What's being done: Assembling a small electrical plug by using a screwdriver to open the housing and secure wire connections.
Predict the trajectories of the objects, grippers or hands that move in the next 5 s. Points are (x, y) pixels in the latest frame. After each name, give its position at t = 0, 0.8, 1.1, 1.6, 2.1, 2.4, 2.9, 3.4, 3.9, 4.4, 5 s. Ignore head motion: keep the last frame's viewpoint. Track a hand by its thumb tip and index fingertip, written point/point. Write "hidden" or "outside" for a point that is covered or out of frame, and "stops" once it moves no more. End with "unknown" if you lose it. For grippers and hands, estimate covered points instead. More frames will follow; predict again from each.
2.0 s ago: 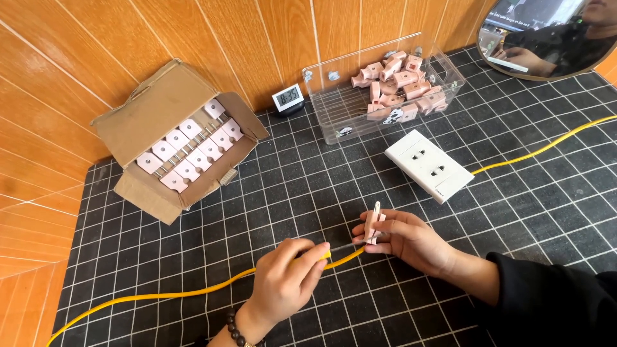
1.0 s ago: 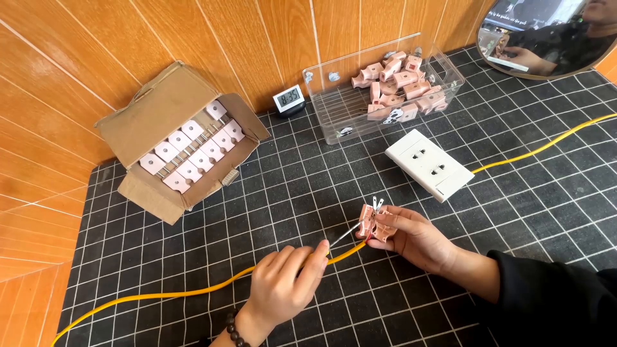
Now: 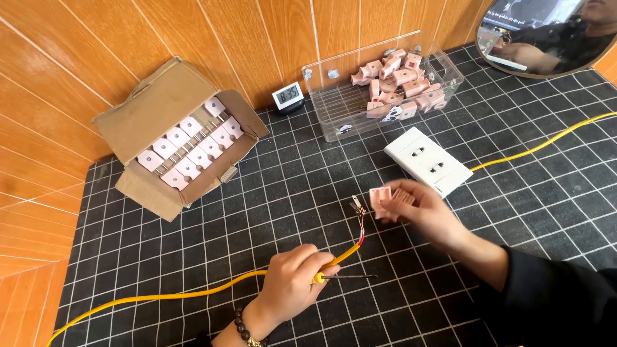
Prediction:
yellow-handled screwdriver: (321, 278) (326, 278) (331, 281) (331, 274) (319, 249) (315, 245) (317, 247) (316, 244) (327, 268) (333, 275) (338, 287)
metal plug prong: (357, 204) (362, 210) (365, 213) (375, 219) (373, 220) (372, 221) (371, 223) (371, 222) (369, 220) (363, 221) (357, 226)
metal plug prong: (362, 208) (366, 214) (369, 221) (366, 225) (368, 227) (368, 230) (368, 231) (368, 229) (367, 227) (362, 223) (371, 234)
left hand: (337, 263)/(328, 264) (338, 264)/(329, 268) (341, 268)/(330, 270) (343, 272)/(333, 261) (323, 253)/(317, 241) (316, 245)/(314, 237) (309, 253)/(314, 237) (315, 250)/(316, 232) (341, 275)/(328, 257) (335, 274)/(329, 267) (341, 281)/(333, 274)
right hand: (384, 202)/(378, 194) (382, 213)/(370, 206) (378, 220)/(369, 220) (380, 221)/(377, 218) (382, 220)/(378, 213) (381, 223)/(376, 217) (378, 228)/(374, 221) (378, 226)/(374, 220) (379, 222)/(374, 215) (382, 209)/(375, 197) (375, 225)/(361, 224)

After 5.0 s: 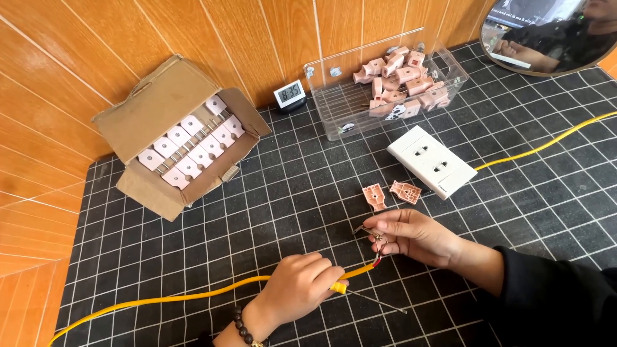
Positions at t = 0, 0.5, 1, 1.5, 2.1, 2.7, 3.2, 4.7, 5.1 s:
yellow-handled screwdriver: (341, 288) (337, 281) (333, 261) (332, 267) (273, 220) (351, 311) (342, 292) (331, 291) (341, 289)
yellow cable with stripped end: (201, 294) (200, 289) (200, 288) (199, 288) (171, 245) (166, 245) stops
pink ribbed plug housing half: (406, 192) (406, 192) (406, 192) (406, 192) (406, 192) (406, 192) (399, 193) (369, 272) (367, 274)
metal plug prong: (374, 234) (380, 232) (377, 225) (378, 224) (378, 217) (367, 285) (360, 276) (358, 275) (363, 274)
left hand: (344, 282)/(336, 275) (342, 273)/(332, 269) (339, 269)/(331, 251) (333, 268)/(330, 259) (275, 222)/(267, 205) (357, 293)/(364, 283) (348, 269)/(348, 269) (346, 280)/(348, 275) (351, 279)/(352, 273)
right hand: (379, 226)/(364, 225) (382, 229)/(376, 224) (381, 223)/(377, 223) (380, 225)/(376, 225) (380, 213)/(376, 214) (366, 287)/(362, 289) (402, 204)/(391, 185) (368, 283)/(365, 286) (365, 287)/(362, 290)

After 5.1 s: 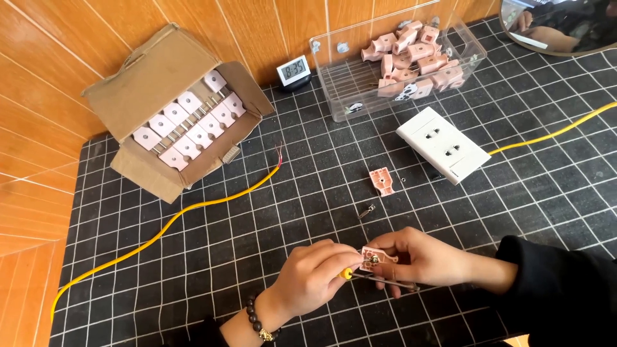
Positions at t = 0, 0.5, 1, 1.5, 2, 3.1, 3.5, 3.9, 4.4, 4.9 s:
yellow-handled screwdriver: (347, 274) (349, 270) (335, 228) (339, 237) (344, 235) (340, 231) (293, 218) (331, 235) (327, 228) (357, 260)
pink ribbed plug housing half: (374, 259) (377, 260) (394, 213) (397, 206) (395, 209) (394, 206) (391, 205) (390, 211) (393, 226) (395, 203)
metal plug prong: (367, 210) (367, 210) (367, 210) (367, 210) (367, 210) (367, 210) (367, 210) (367, 210) (351, 226) (360, 223)
metal plug prong: (370, 259) (367, 254) (381, 208) (382, 201) (379, 203) (381, 200) (389, 193) (387, 197) (385, 210) (395, 190)
left hand: (357, 264)/(359, 258) (348, 256)/(356, 252) (334, 242)/(328, 231) (338, 247)/(336, 235) (342, 248)/(343, 228) (333, 238)/(340, 227) (322, 225)/(322, 222) (350, 236)/(353, 234) (346, 224)/(350, 218) (346, 250)/(365, 231)
right hand: (371, 272)/(368, 275) (370, 266)/(376, 276) (382, 221)/(386, 231) (385, 214)/(391, 225) (384, 216)/(389, 222) (384, 213)/(391, 222) (388, 203)/(367, 201) (386, 205)/(364, 208) (385, 222)/(360, 223) (390, 202)/(385, 219)

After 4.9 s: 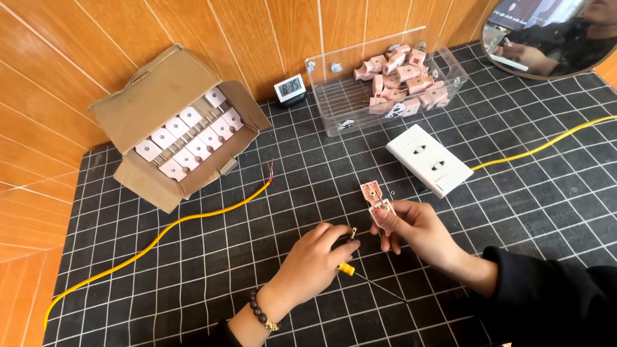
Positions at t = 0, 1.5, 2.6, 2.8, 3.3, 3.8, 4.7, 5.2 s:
yellow-handled screwdriver: (348, 270) (336, 238) (335, 250) (339, 254) (335, 247) (329, 229) (335, 235) (336, 237)
pink ribbed plug housing half: (383, 215) (375, 240) (371, 249) (372, 250) (370, 249) (383, 211) stops
metal plug prong: (352, 234) (356, 241) (357, 244) (359, 244) (360, 242) (374, 201) stops
metal plug prong: (384, 202) (371, 223) (361, 233) (362, 236) (362, 235) (383, 198) stops
left hand: (337, 261)/(355, 242) (353, 245)/(353, 239) (342, 249)/(351, 241) (337, 253)/(353, 245) (339, 246)/(343, 229) (332, 239)/(328, 218) (339, 248)/(337, 229) (339, 247)/(339, 239)
right hand: (379, 214)/(374, 231) (373, 237)/(357, 242) (367, 246)/(358, 256) (366, 252)/(362, 261) (367, 252)/(359, 256) (380, 210)/(371, 219) stops

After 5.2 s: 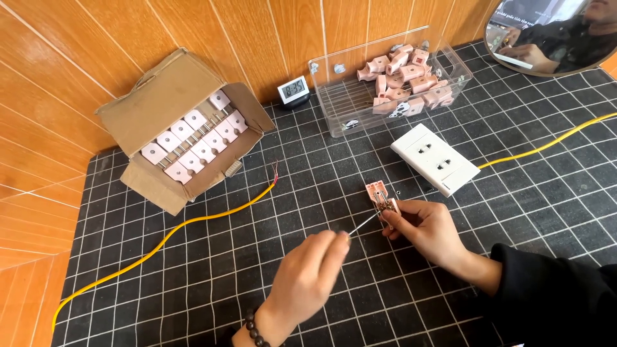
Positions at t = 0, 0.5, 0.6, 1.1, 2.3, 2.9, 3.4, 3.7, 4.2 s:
yellow-handled screwdriver: (343, 238) (343, 238) (341, 238) (315, 220) stops
pink ribbed plug housing half: (389, 211) (389, 211) (389, 211) (392, 203) (378, 230) (380, 235) (378, 233) (373, 237) (371, 243)
pink plug cover half: (376, 191) (376, 191) (376, 191) (376, 191) (350, 243) (353, 238) (354, 240) (363, 245) (365, 246)
metal plug prong: (380, 202) (381, 202) (381, 202) (384, 197) (369, 220) (374, 218) (372, 217) hidden hidden
metal plug prong: (387, 200) (387, 200) (387, 200) (391, 193) (376, 215) (382, 217) (380, 216) (372, 223) (364, 221)
left hand: (346, 248)/(345, 241) (337, 248)/(348, 243) (336, 245)/(346, 240) (314, 227)/(315, 215) (357, 259)/(350, 221) (355, 256)/(349, 220) (356, 255)/(353, 223) (367, 262)/(361, 229) (366, 260)/(364, 235)
right hand: (385, 214)/(380, 218) (386, 215)/(381, 219) (386, 213)/(381, 214) (391, 203)/(378, 201) (377, 228)/(366, 236) (377, 231)/(363, 232) (375, 232)/(363, 234) (378, 234)/(357, 233) (379, 241)/(355, 231)

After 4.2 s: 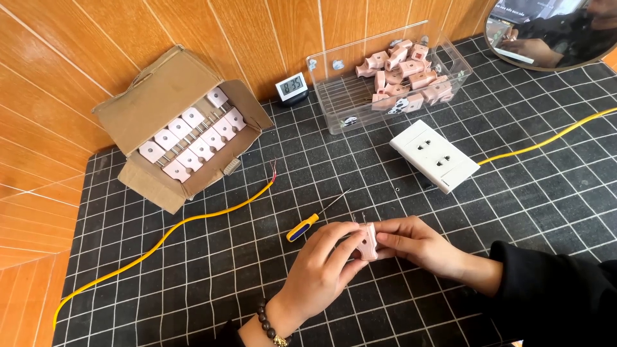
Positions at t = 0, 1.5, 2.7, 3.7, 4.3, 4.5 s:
pink ribbed plug housing half: (371, 240) (393, 208) (389, 226) (381, 221) (366, 237) (364, 241)
pink plug cover half: (365, 243) (391, 207) (387, 224) (379, 220) (363, 235) (360, 239)
metal plug prong: hidden (382, 201) hidden (371, 202) (353, 221) (348, 224)
metal plug prong: (364, 218) (387, 197) hidden (379, 200) (360, 218) (354, 222)
left hand: (366, 257)/(364, 232) (359, 251)/(363, 236) (337, 233)/(337, 212) (349, 252)/(352, 253) (357, 247)/(359, 244) (358, 246)/(360, 244)
right hand: (379, 238)/(355, 228) (393, 215)/(388, 210) (391, 228)/(371, 219) (378, 220)/(367, 219) (369, 252)/(352, 236) (368, 258)/(350, 240)

